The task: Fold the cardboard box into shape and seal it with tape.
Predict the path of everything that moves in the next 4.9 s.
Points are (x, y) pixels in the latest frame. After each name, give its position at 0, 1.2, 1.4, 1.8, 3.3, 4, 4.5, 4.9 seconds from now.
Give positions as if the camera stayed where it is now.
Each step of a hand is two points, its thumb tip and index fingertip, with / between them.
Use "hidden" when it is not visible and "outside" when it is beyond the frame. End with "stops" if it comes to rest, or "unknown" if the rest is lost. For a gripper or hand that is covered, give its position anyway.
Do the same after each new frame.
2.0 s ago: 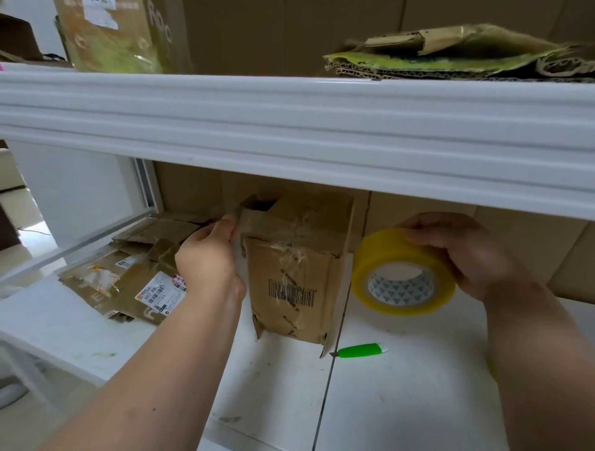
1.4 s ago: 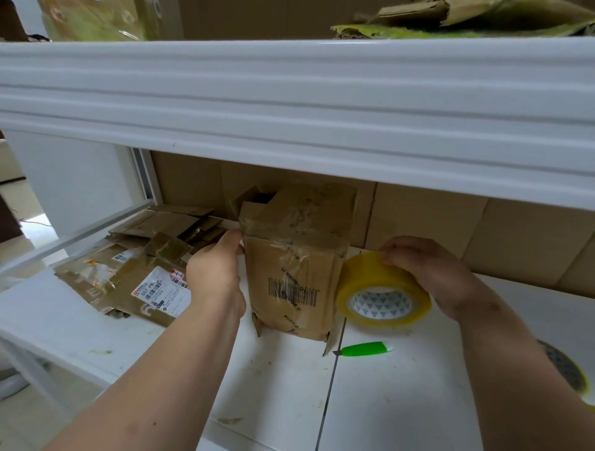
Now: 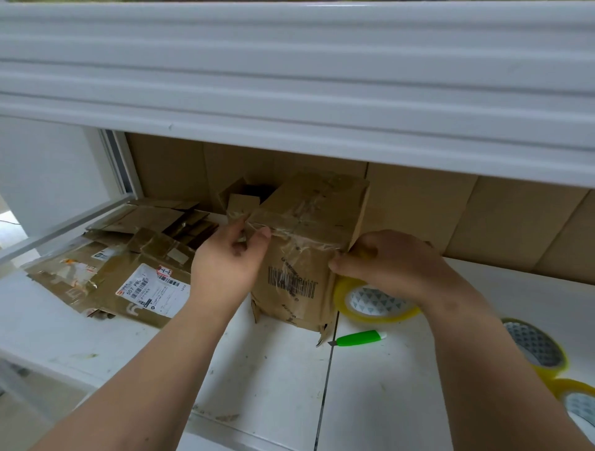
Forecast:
tall brown cardboard box with printed logo: (305, 249) (307, 228) (306, 228) (305, 233) (307, 237) stops
yellow tape roll: (377, 293) (328, 298) (316, 301) (289, 317) (296, 320) (294, 318) (285, 321) (288, 320)
green utility knife: (358, 338) (358, 338) (358, 338) hidden (365, 295) (295, 261) (347, 320) (363, 320)
left hand: (265, 225)/(257, 221) (313, 242)/(279, 197) (300, 237)/(274, 198) (287, 230)/(271, 192) (282, 272)/(284, 277) (278, 268)/(282, 276) (273, 272)/(278, 277) (275, 272)/(281, 277)
right hand: (329, 253)/(347, 263) (332, 280)/(326, 258) (327, 292)/(323, 269) (304, 319)/(290, 307) (367, 300)/(362, 296) (295, 258)/(294, 258) (357, 321)/(351, 315) (275, 261)/(275, 263)

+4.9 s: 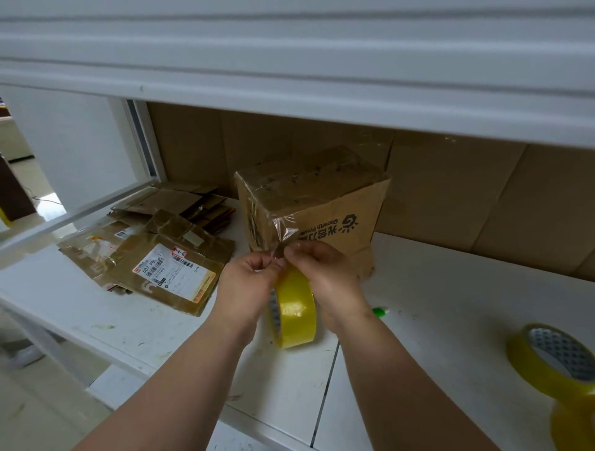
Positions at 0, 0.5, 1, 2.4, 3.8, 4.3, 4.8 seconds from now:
tall brown cardboard box with printed logo: (311, 219) (311, 219) (302, 212) (261, 235) (262, 266) (264, 266) (255, 301)
yellow tape roll: (293, 307) (278, 309) (288, 318) (327, 289) (329, 408) (371, 414) (350, 388)
left hand: (283, 259)/(288, 264) (297, 215)/(287, 174) (285, 213)/(279, 175) (217, 208)/(230, 181) (193, 207)/(183, 176) (198, 225)/(194, 199) (199, 242)/(197, 232)
right hand: (282, 247)/(281, 248) (275, 254)/(273, 258) (284, 269)/(289, 275) (339, 234)/(337, 234) (338, 317)/(351, 335) (367, 324)/(386, 337) (359, 311)/(365, 328)

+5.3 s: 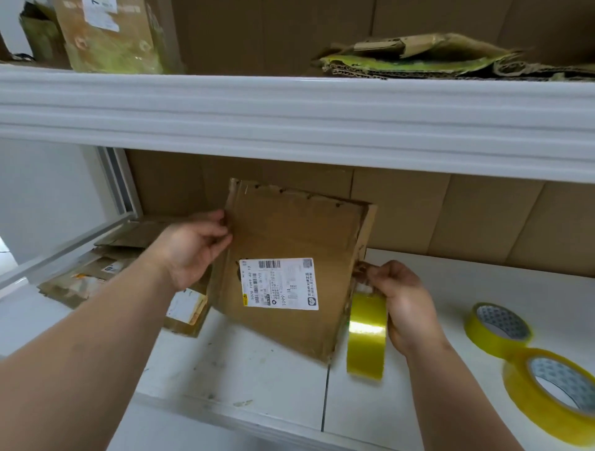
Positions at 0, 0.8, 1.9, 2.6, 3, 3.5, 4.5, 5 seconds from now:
tall brown cardboard box with printed logo: (288, 268) (296, 274) (283, 238) (289, 223) stops
yellow tape roll: (367, 334) (353, 330) (313, 281) (407, 328) (433, 371) (423, 372) (440, 371) (447, 368)
small cardboard box with white shipping label: (183, 302) (183, 302) (183, 302) (183, 302) (183, 302) (183, 302) (183, 302) (162, 290)
left hand: (225, 232)/(230, 218) (263, 228)/(248, 219) (261, 227)/(263, 226) (303, 248)/(307, 244) (430, 313)/(430, 302) (441, 311)/(451, 316) (311, 317)/(310, 313) (139, 297)/(118, 281)
right hand: (365, 272)/(373, 281) (368, 275)/(369, 278) (316, 239)/(314, 242) (404, 262)/(399, 265) (430, 304)/(425, 305) (453, 324)/(462, 292) (367, 327)/(375, 315) (224, 321)/(234, 309)

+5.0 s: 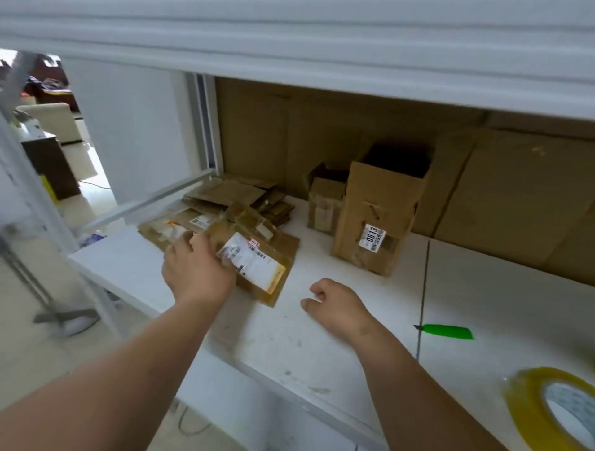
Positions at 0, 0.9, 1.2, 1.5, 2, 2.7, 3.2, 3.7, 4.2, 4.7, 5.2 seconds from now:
small cardboard box with white shipping label: (249, 256) (268, 256) (314, 279) (367, 295) (357, 320) (337, 314) (334, 312) (347, 312) (385, 330) (385, 347) (386, 355)
left hand: (223, 257)/(205, 237) (206, 245)/(214, 235) (244, 297)/(250, 280) (341, 317)/(306, 237) (366, 345)/(313, 236) (333, 299)/(335, 288) (304, 292)/(304, 243) (319, 248)/(328, 257) (374, 295)/(371, 278) (373, 311)/(380, 286) (367, 328)/(375, 311)
right hand: (301, 298)/(309, 287) (289, 282)/(310, 269) (357, 305)/(353, 292) (423, 329)/(408, 322) (440, 324)/(478, 285) (381, 307)/(391, 290) (364, 301)/(381, 251) (372, 311)/(395, 264) (414, 337)/(429, 306) (430, 328)/(418, 310) (422, 346)/(410, 332)

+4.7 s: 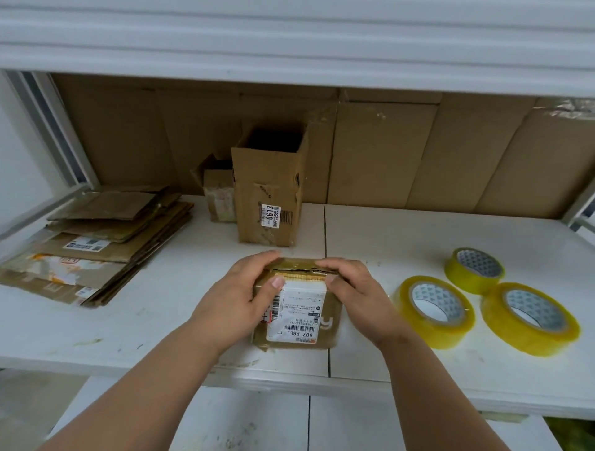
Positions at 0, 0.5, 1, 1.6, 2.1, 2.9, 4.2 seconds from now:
yellow tape roll: (434, 311) (434, 311) (437, 308) (378, 254) (321, 257) (308, 264) (393, 278)
small cardboard box with white shipping label: (297, 303) (300, 311) (299, 314) (305, 314) (295, 319) (295, 319) (299, 312)
left hand: (278, 276)/(282, 254) (277, 292)/(283, 276) (280, 292)/(286, 274) (286, 289)/(291, 274) (289, 274)/(281, 267) (250, 258)/(257, 271) (232, 258)/(242, 268)
right hand: (327, 275)/(315, 264) (325, 291)/(313, 284) (393, 292)/(399, 271) (376, 279)/(385, 253) (310, 297)/(304, 270) (312, 280)/(330, 274) (402, 257)/(412, 275)

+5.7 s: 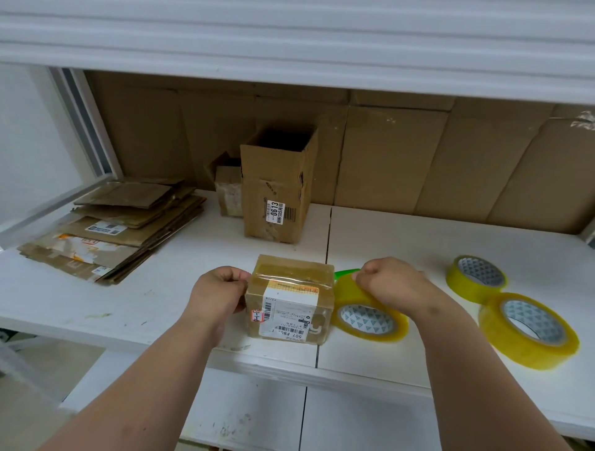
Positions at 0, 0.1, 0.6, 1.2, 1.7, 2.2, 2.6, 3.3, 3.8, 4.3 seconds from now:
yellow tape roll: (368, 309) (367, 309) (344, 335) (341, 339) (294, 327) (289, 327) (297, 320) stops
green utility knife: (346, 273) (346, 273) (346, 273) (346, 273) (346, 273) (346, 273) (346, 273) (346, 273) (339, 274) (305, 264)
small cardboard box with white shipping label: (290, 299) (290, 299) (285, 294) (290, 287) (268, 266) (273, 263) (273, 259) stops
left hand: (238, 287)/(252, 286) (241, 281)/(257, 284) (269, 244)/(257, 254) (319, 291)/(276, 248) (276, 273)/(280, 249) (279, 259)/(283, 239) (270, 265)/(269, 250) (284, 279)/(282, 279) (284, 281)/(284, 281) (284, 285)/(286, 278)
right hand: (357, 267)/(363, 286) (358, 268)/(365, 287) (329, 282)/(338, 302) (331, 284)/(339, 305) (289, 318)/(290, 301) (294, 348)/(290, 325) (305, 332)/(299, 313) (346, 295)/(340, 282) (344, 276)/(340, 274) (304, 270)/(293, 264)

